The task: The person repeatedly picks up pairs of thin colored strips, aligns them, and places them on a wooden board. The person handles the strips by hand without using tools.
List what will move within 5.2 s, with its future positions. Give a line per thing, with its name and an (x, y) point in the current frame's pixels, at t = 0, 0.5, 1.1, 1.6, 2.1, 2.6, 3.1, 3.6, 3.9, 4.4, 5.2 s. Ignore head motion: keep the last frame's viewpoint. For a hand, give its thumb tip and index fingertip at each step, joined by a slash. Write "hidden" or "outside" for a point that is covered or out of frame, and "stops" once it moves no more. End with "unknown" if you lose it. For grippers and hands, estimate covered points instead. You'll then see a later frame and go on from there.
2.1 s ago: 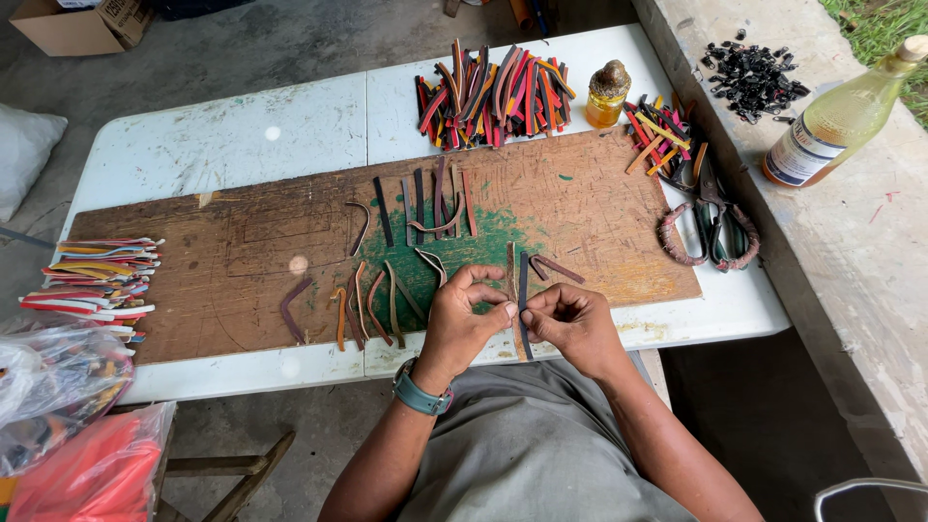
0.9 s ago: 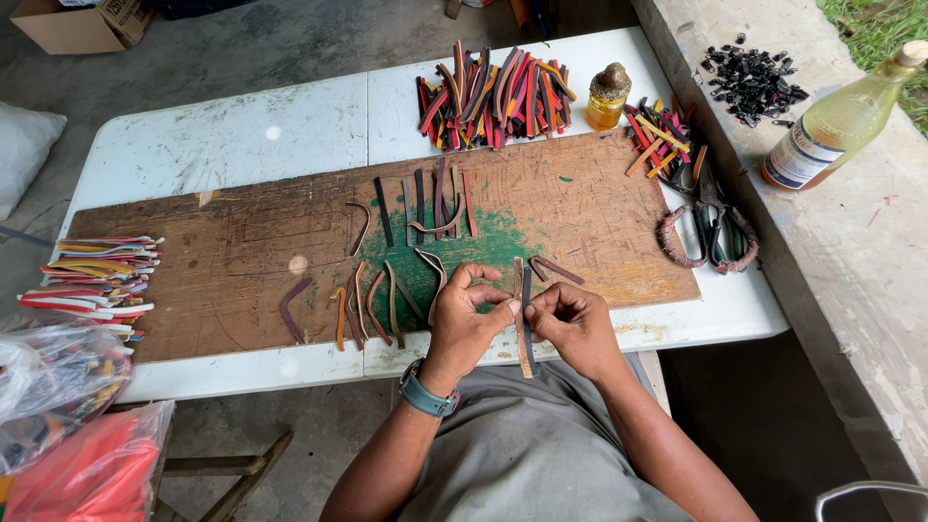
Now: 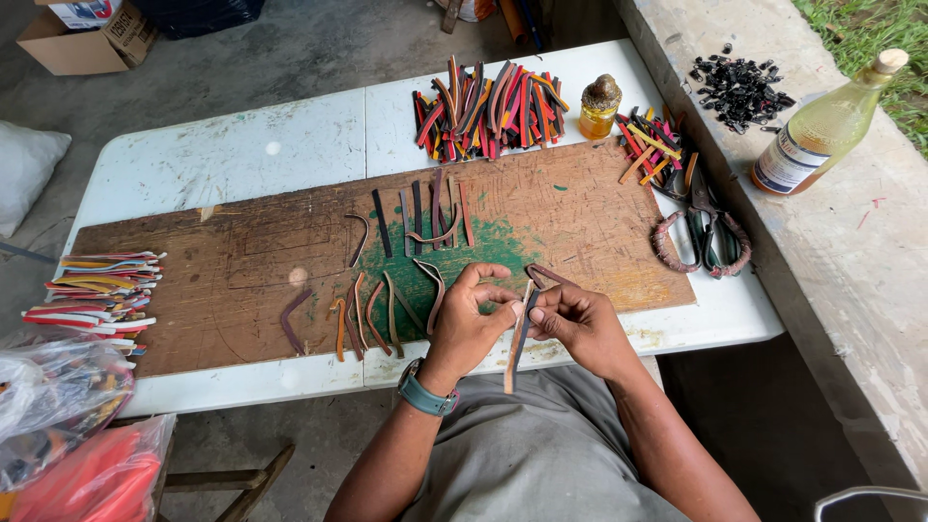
tan leather strip: (516, 336) (519, 342) (515, 345) (513, 346) (517, 337) (524, 347) (546, 313) (539, 326) (525, 309) (523, 300) hidden
black leather strip: (523, 329) (526, 337) (522, 345) (522, 347) (524, 337) (530, 343) (551, 315) (545, 320) (535, 306) (533, 289) hidden
left hand: (521, 304)/(506, 273) (515, 303)/(496, 284) (518, 309)/(502, 285) (518, 302)/(500, 283) (520, 298)/(503, 279) (519, 315)/(504, 294) (540, 301)/(524, 270) (535, 300)/(522, 279) (524, 301)/(508, 274) (528, 312)/(509, 285) (469, 169)/(458, 157)
right hand: (535, 313)/(531, 310) (536, 312)/(535, 312) (539, 307)/(534, 300) (540, 302)/(535, 303) (538, 311)/(538, 296) (529, 313)/(535, 301) (559, 300)/(562, 271) (547, 306)/(551, 286) (546, 305)/(551, 277) (542, 315)/(548, 291) (609, 284)/(610, 278)

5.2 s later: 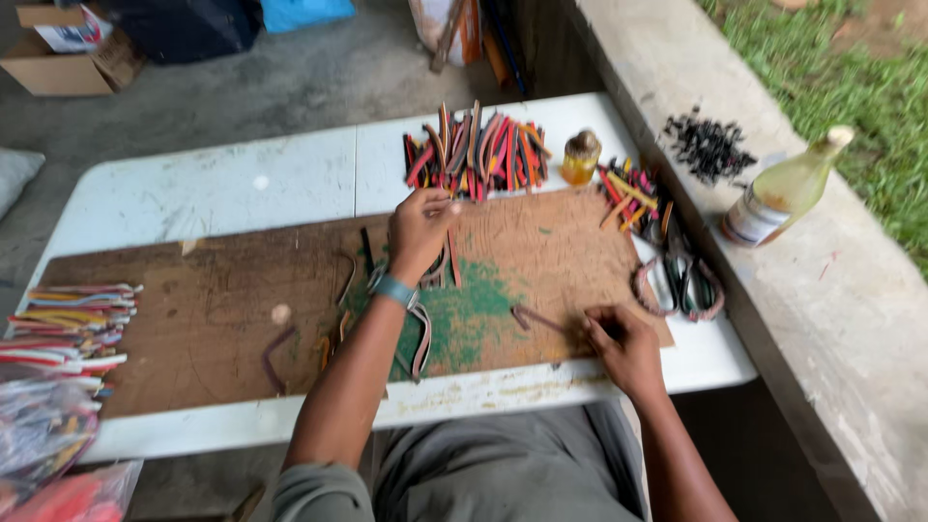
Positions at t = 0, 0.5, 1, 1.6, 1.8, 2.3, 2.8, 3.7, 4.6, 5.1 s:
dark brown leather strip: (542, 319) (491, 351) (502, 379) (519, 393) (495, 379) (478, 437) (462, 380) (304, 318) stops
left hand: (455, 208)/(445, 197) (499, 363)/(484, 340) (498, 395)/(495, 374) (526, 414)/(528, 397) (502, 398)/(504, 381) (491, 407)/(494, 405) (477, 368)/(469, 363) (331, 326)/(330, 307) (336, 344)/(320, 304) (330, 347)/(319, 304)
right hand: (588, 321)/(589, 315) (521, 347)/(522, 343) (524, 351)/(522, 343) (531, 337)/(533, 329) (526, 336)/(530, 311) (514, 330)/(518, 309) (484, 370)/(480, 359) (484, 320)/(487, 313) (478, 318)/(480, 306) (471, 264)/(465, 266)

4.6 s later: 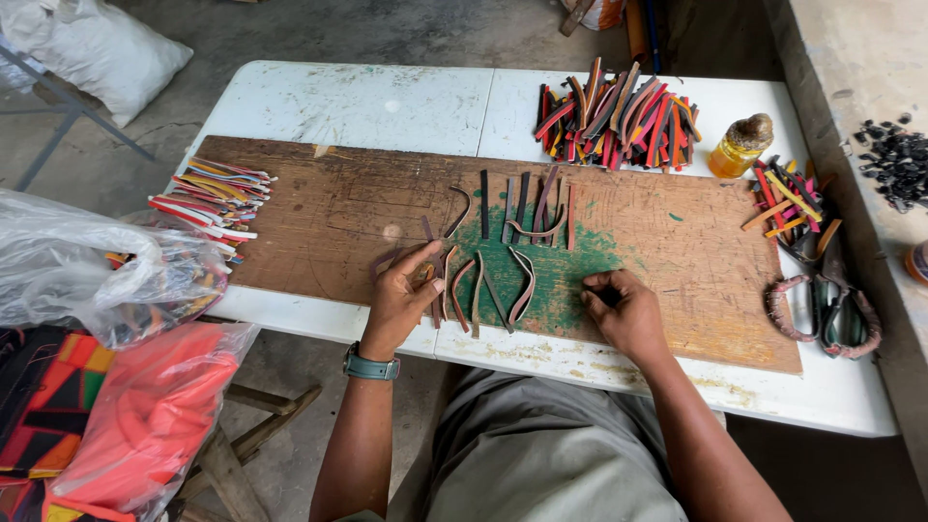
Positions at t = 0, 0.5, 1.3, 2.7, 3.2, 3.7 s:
dark brown leather strip: (432, 249) (430, 250) (449, 258) (612, 308) (604, 312) (628, 319)
olive-tan leather strip: (558, 209) (558, 209) hidden (622, 328) (650, 303) (650, 324)
left hand: (444, 282)/(439, 240) (438, 283)/(437, 239) (457, 283)/(458, 241) (611, 327)/(619, 295) (606, 331)/(613, 297) (622, 354)/(647, 289)
right hand: (584, 296)/(589, 285) (589, 241)/(581, 241) (609, 214)/(600, 215) (623, 344)/(620, 316) (634, 353)/(639, 312) (626, 380)/(632, 320)

